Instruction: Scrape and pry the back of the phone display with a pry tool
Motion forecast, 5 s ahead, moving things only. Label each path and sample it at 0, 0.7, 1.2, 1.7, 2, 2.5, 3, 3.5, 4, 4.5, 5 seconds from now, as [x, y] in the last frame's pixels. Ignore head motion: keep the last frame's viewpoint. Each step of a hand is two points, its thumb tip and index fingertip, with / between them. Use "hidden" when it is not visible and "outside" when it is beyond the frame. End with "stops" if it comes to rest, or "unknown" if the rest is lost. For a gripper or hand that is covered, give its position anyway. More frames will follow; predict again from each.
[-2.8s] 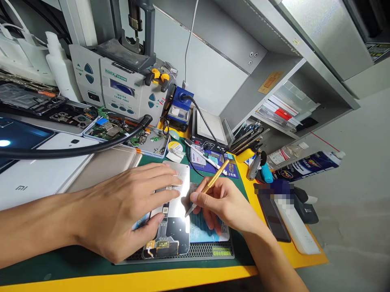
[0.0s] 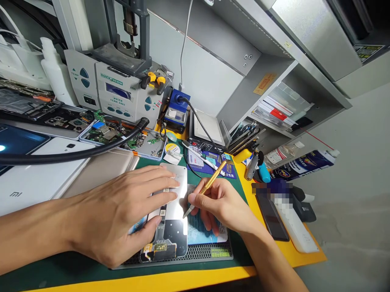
left hand: [161, 209]/[179, 204] [162, 210]/[179, 204] [161, 209]/[179, 204] [160, 210]/[180, 204] [160, 210]/[179, 204] [159, 209]/[179, 204] [158, 210]/[180, 204] [159, 210]/[179, 202] [160, 209]/[179, 204] [148, 207]/[177, 198] [148, 211]/[180, 227]

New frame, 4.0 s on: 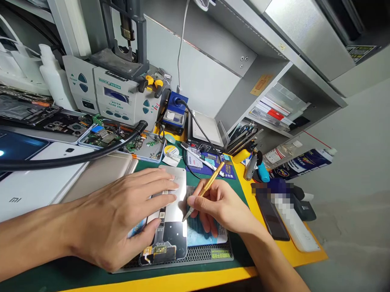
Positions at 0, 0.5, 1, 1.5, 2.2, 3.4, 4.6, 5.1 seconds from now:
left hand: [159, 211]/[179, 206] [147, 210]/[176, 200] [148, 214]/[180, 229] [148, 213]/[178, 228] [147, 215]/[179, 230] [147, 215]/[177, 228] [152, 214]/[178, 232] [149, 215]/[177, 233]
right hand: [175, 209]/[195, 208] [173, 208]/[194, 211] [172, 209]/[195, 212] [176, 211]/[194, 213] [176, 213]/[193, 211] [176, 212]/[195, 214] stops

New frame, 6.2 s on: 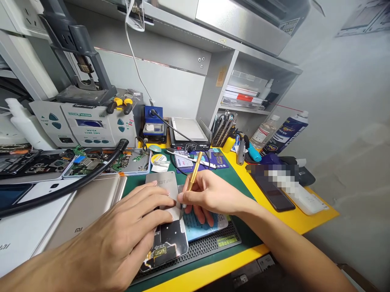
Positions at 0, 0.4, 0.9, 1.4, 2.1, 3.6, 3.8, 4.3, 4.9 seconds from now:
left hand: [146, 219]/[175, 224] [147, 218]/[173, 225] [145, 219]/[172, 226] [146, 220]/[172, 226] [148, 223]/[178, 229] [149, 221]/[177, 232] [150, 221]/[179, 230] [151, 220]/[182, 226] [149, 220]/[176, 231]

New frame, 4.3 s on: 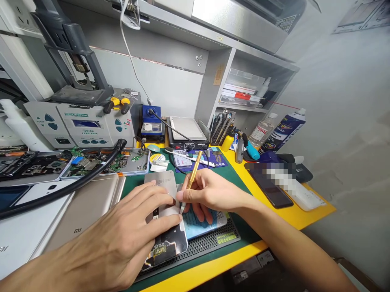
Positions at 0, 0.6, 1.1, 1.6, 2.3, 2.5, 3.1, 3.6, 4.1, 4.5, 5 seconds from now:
gold-handled blade pry tool: [191, 181] [191, 180] [192, 177] [193, 176] [203, 160] [204, 160] [201, 161] [190, 187] [196, 171] [199, 164] [203, 160]
phone display panel with metal back: [163, 213] [162, 212] [162, 214] [162, 215] [163, 213] [164, 212] [163, 215] [162, 215] [164, 203] [152, 206] [153, 208]
left hand: [150, 219]/[182, 224] [149, 219]/[175, 229] [149, 220]/[178, 221] [150, 218]/[178, 225] [141, 221]/[177, 222] [139, 221]/[175, 221] [150, 217]/[174, 222] [141, 247]/[157, 252] [164, 230]/[160, 232] [162, 241]/[171, 207] [159, 239]/[168, 206]
right hand: [160, 209]/[185, 208] [161, 207]/[185, 204] [161, 197]/[186, 198] [162, 195]/[185, 194] [173, 162]/[192, 182] [174, 161]/[193, 181] [172, 170]/[194, 175] [171, 207]/[183, 204] [179, 187]/[188, 187] [181, 175]/[190, 176] [186, 171]/[191, 171]

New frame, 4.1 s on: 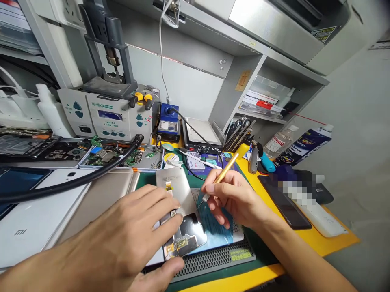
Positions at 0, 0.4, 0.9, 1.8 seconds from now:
gold-handled blade pry tool: [218, 179] [221, 172] [224, 168] [227, 170]
phone display panel with metal back: [180, 208] [166, 209] [165, 210] hidden
left hand: [180, 238]/[174, 239] [173, 248]/[186, 212] [168, 245]/[181, 210] unknown
right hand: [201, 194]/[208, 194] [203, 180]/[209, 182] [207, 177]/[209, 177] [209, 183]/[211, 183]

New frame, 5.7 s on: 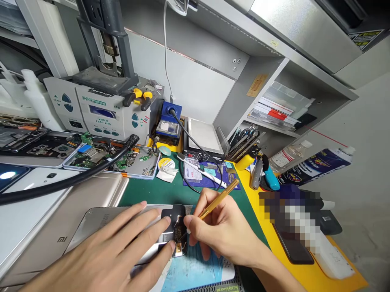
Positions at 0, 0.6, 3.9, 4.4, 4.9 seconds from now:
right hand: [163, 229]/[196, 218] [164, 227]/[195, 218] [166, 222]/[189, 210] [161, 227]/[188, 215] [163, 225]/[190, 216]

